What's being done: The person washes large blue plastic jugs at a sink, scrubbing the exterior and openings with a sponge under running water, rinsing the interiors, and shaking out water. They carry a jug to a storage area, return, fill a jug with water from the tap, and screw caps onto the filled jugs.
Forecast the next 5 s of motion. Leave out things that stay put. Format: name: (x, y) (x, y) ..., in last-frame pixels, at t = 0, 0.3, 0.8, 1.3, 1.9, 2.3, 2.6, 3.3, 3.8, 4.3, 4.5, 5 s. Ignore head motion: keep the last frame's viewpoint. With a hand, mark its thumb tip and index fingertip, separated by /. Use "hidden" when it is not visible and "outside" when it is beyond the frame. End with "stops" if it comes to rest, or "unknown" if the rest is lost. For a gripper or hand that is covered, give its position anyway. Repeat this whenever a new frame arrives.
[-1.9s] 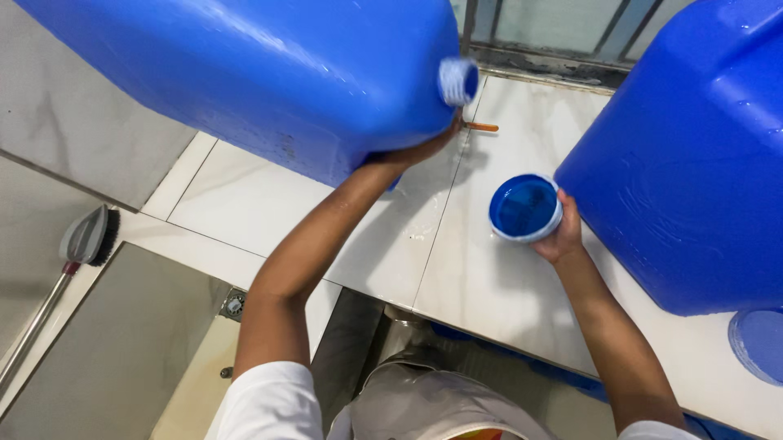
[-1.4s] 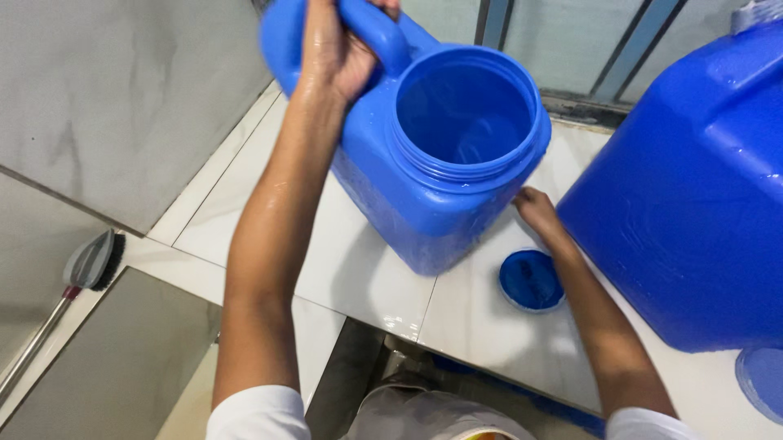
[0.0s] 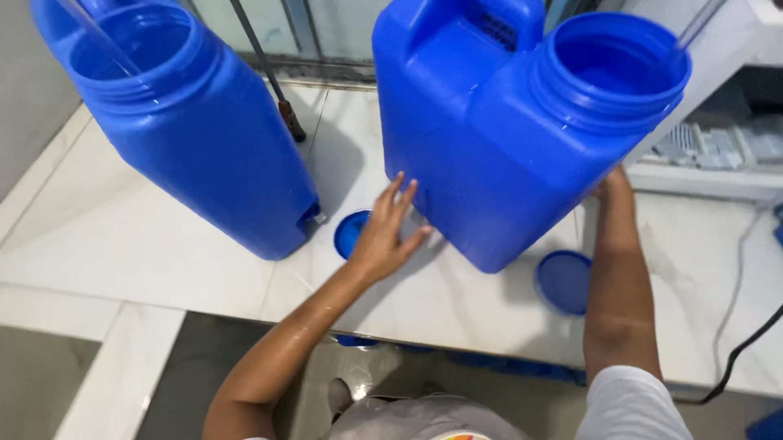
blue plastic jug marked Silverio: hidden hidden hidden outside outside outside outside outside outside outside (20, 435) (65, 420)
left hand: (430, 230)/(414, 178) (477, 242)/(430, 187) (471, 236)/(424, 185) (457, 258)/(432, 215) outside outside outside outside unknown
right hand: (581, 139)/(576, 146) (523, 105)/(519, 113) (510, 106)/(506, 111) (600, 158)/(601, 144) outside outside outside outside outside outside outside outside

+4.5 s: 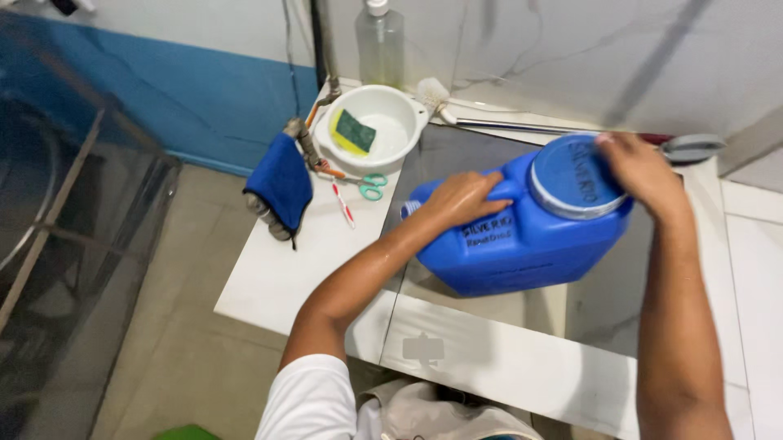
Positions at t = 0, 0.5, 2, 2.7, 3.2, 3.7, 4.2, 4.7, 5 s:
blue plastic jug marked Silverio: (520, 232) (517, 246) (506, 232) (511, 254) (514, 258) (550, 267) (485, 254) (461, 244) (445, 256)
round blue lid marked Silverio: (579, 175) (567, 206) (551, 167) (520, 195) (561, 189) (650, 224) (551, 197) (444, 170) (433, 171)
yellow and green sponge: (352, 132) (352, 132) (352, 132) (357, 147) (476, 147) (568, 227) (581, 184) (449, 265) (497, 215)
left hand: (506, 202)/(495, 184) (399, 77)/(391, 82) (513, 179)/(505, 156) (494, 245)/(483, 233) (519, 235)/(506, 224) (577, 265)/(562, 251) (502, 236)/(478, 231) (429, 203)/(413, 218) (417, 205)/(406, 226)
right hand: (599, 142)/(606, 147) (582, 183)/(602, 189) (518, 131)/(510, 139) (339, 141)/(340, 108) (475, 168)/(479, 140) (586, 221)/(590, 216) (578, 199)/(574, 191) (449, 273)/(448, 250) (492, 224)/(492, 212)

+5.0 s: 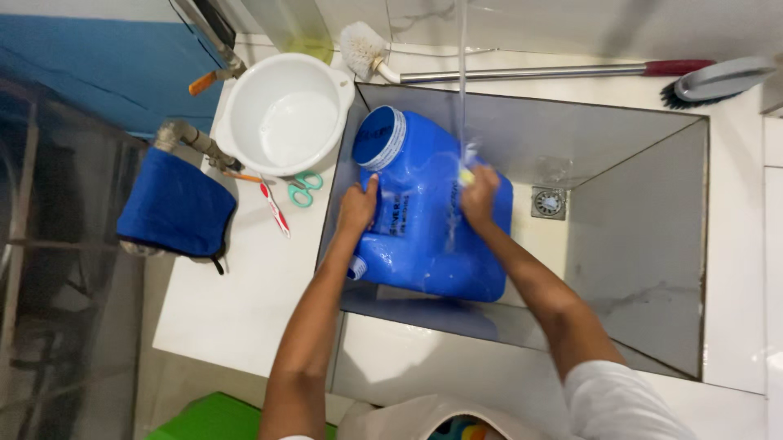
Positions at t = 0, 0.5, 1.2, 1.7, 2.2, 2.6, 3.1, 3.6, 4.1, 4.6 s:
blue plastic jug marked Silverio: (428, 214) (429, 213) (465, 231) (520, 207) (505, 229) (468, 241) (435, 220) (442, 216) (448, 222) (465, 211)
round blue lid marked Silverio: (378, 137) (377, 141) (525, 203) (485, 256) (430, 257) (375, 255) (354, 259) (372, 262) (391, 261) (391, 230)
yellow and green sponge: (467, 177) (491, 157) (517, 140) (602, 169) (517, 164) (496, 154) (429, 195) (443, 205) (399, 189) (289, 128)
left hand: (374, 175)/(368, 198) (371, 180)/(364, 203) (465, 224)/(445, 223) (533, 182)/(505, 138) (507, 196)/(498, 159) (451, 232)/(449, 201) (372, 174)/(373, 181) (383, 175)/(381, 178) (408, 169)/(401, 158) (448, 156)/(446, 136)
right hand: (464, 187)/(463, 172) (475, 165)/(483, 155) (525, 144)/(503, 161) (620, 147)/(583, 136) (533, 156)/(534, 152) (518, 153)/(502, 145) (432, 208)/(439, 182) (442, 219)/(449, 192) (404, 184)/(397, 179) (468, 82)/(460, 91)

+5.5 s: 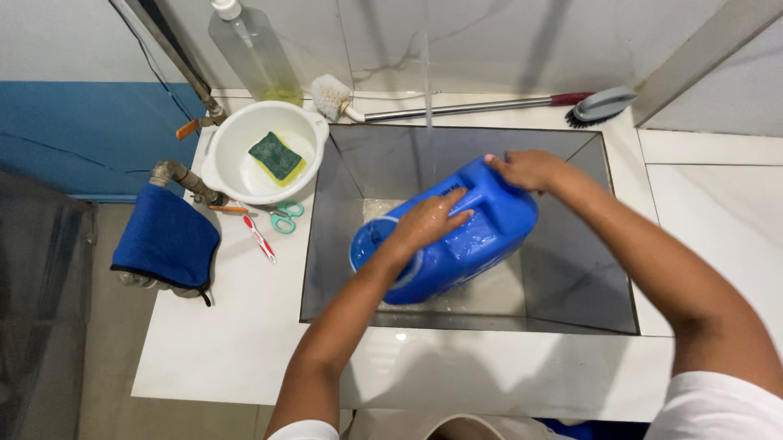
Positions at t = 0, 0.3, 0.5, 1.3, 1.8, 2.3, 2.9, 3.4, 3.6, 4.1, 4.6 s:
blue plastic jug marked Silverio: (450, 235) (457, 230) (462, 230) (464, 235) (454, 229) (474, 234) (456, 228) (452, 225) (435, 224) (437, 224) (477, 221)
round blue lid marked Silverio: (382, 251) (388, 236) (390, 231) (403, 250) (380, 209) (438, 272) (448, 254) (497, 169) (427, 155) (431, 148) (549, 173)
left hand: (471, 215)/(466, 192) (486, 214)/(482, 189) (489, 217)/(489, 193) (490, 211)/(481, 189) (473, 209)/(474, 188) (511, 204)/(496, 179) (468, 160)/(457, 134) (435, 172)/(421, 181) (403, 205)/(390, 198) (404, 198)/(388, 183) (484, 214)/(475, 195)
right hand: (495, 172)/(509, 177) (516, 167)/(526, 168) (512, 174)/(524, 182) (525, 156)/(534, 166) (512, 182)/(517, 170) (526, 156)/(538, 157) (423, 109)/(416, 120) (422, 115)/(414, 120) (421, 112)/(413, 117) (419, 96)/(415, 102) (498, 160)/(526, 131)

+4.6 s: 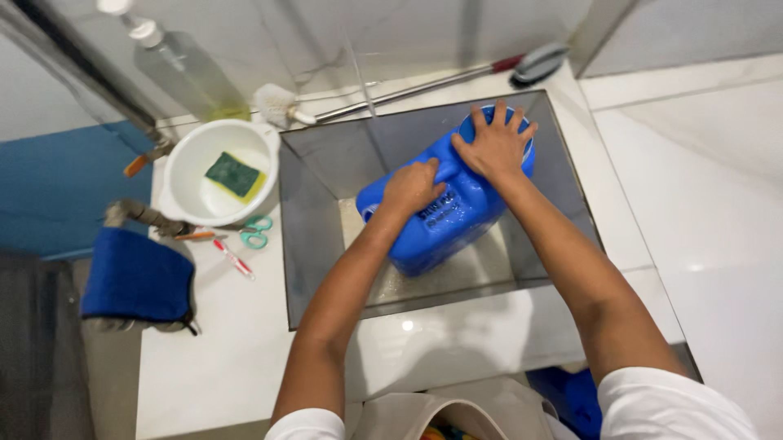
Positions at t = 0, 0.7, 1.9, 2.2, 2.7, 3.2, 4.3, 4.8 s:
blue plastic jug marked Silverio: (443, 198) (466, 214) (442, 219) (413, 207) (399, 212) (401, 207) (367, 189) (271, 163)
round blue lid marked Silverio: (497, 137) (563, 193) (604, 185) (620, 207) (629, 208) stops
left hand: (448, 190)/(436, 173) (475, 214)/(469, 193) (427, 215)/(427, 195) (382, 202)/(366, 193) (370, 189)/(349, 190) (374, 195)/(357, 182) (307, 248)/(324, 246) (153, 324)/(208, 294)
right hand: (450, 135)/(470, 101) (506, 187)/(534, 152) (613, 184)/(588, 152) (635, 188)/(649, 170) (370, 116)/(367, 124) (370, 113)/(365, 124) (337, 133)/(310, 96) outside

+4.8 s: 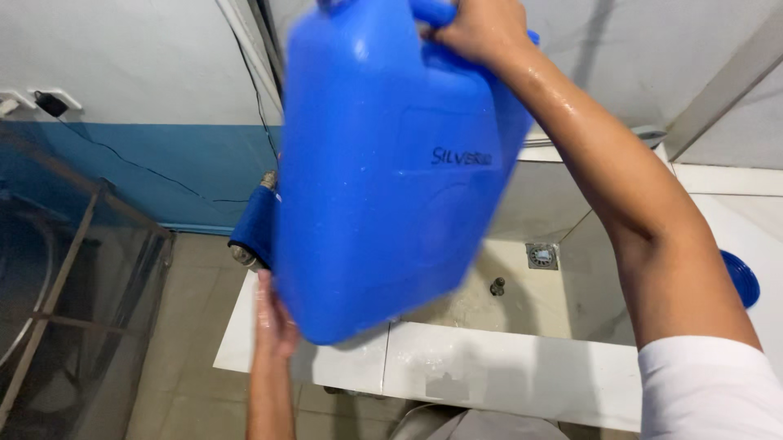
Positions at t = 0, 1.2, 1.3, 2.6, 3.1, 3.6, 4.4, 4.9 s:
blue plastic jug marked Silverio: (391, 171) (422, 173) (424, 208) (597, 179) (614, 189) (592, 209) (580, 220) (579, 217)
orange valve handle: hidden hidden hidden (313, 215) (292, 200) (281, 203) (293, 210) (303, 214)
left hand: (265, 273)/(305, 268) (303, 276)/(323, 269) (298, 294)/(315, 293) (320, 197)/(311, 198) (285, 182)/(279, 181) (287, 202)/(267, 189) (293, 203)/(271, 185) (306, 217)/(285, 195)
right hand: (443, 24)/(461, 13) (433, 56)/(455, 47) (440, 65)/(464, 52) (524, 237)/(518, 233) (518, 238)/(514, 233) (523, 236)/(521, 230) stops

